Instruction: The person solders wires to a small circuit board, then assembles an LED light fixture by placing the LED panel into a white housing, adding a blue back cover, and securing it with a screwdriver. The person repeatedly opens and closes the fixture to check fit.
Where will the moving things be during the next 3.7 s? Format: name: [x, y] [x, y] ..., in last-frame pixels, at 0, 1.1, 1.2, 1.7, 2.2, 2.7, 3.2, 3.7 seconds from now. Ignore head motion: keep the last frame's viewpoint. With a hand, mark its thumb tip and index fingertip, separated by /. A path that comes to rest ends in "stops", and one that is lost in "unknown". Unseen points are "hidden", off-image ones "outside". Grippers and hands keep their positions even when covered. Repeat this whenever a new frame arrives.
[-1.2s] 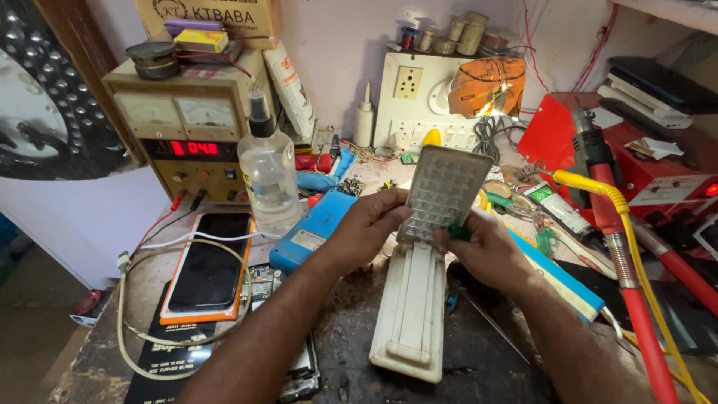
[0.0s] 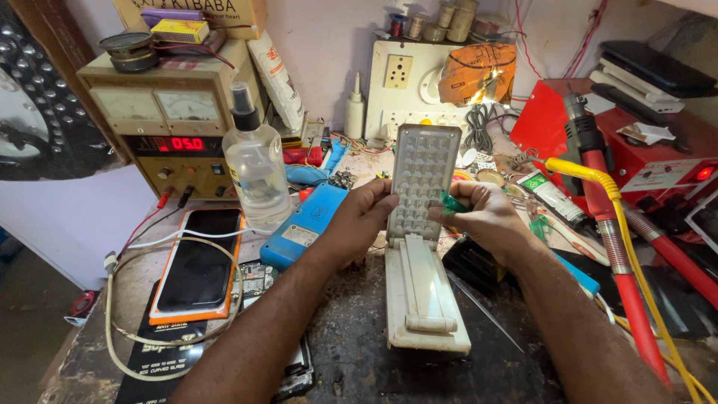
white folding LED light fixture: [422, 258] [417, 273] [418, 274] [421, 313] [416, 307] [415, 299] [404, 314] [396, 334]
blue rectangular case with cream stripe: [572, 273] [572, 273] [572, 273] [572, 273] [572, 273] [515, 250] [433, 274] [412, 278]
green-handled screwdriver: [452, 204] [469, 217] [476, 218] [470, 300] [461, 335] [548, 253] [471, 305] [449, 293]
left hand: [396, 198]/[409, 192] [401, 225]/[416, 212] [400, 230]/[415, 214] [386, 280]/[411, 269] [376, 293]/[406, 282] [424, 330]/[397, 288] [396, 303]/[401, 279] [394, 301]/[384, 264]
right hand: [432, 216]/[431, 206] [439, 233]/[435, 214] [441, 235]/[435, 214] [470, 290]/[435, 272] [461, 329]/[431, 305] [517, 285]/[540, 229] [432, 328]/[483, 244] [407, 308]/[467, 249]

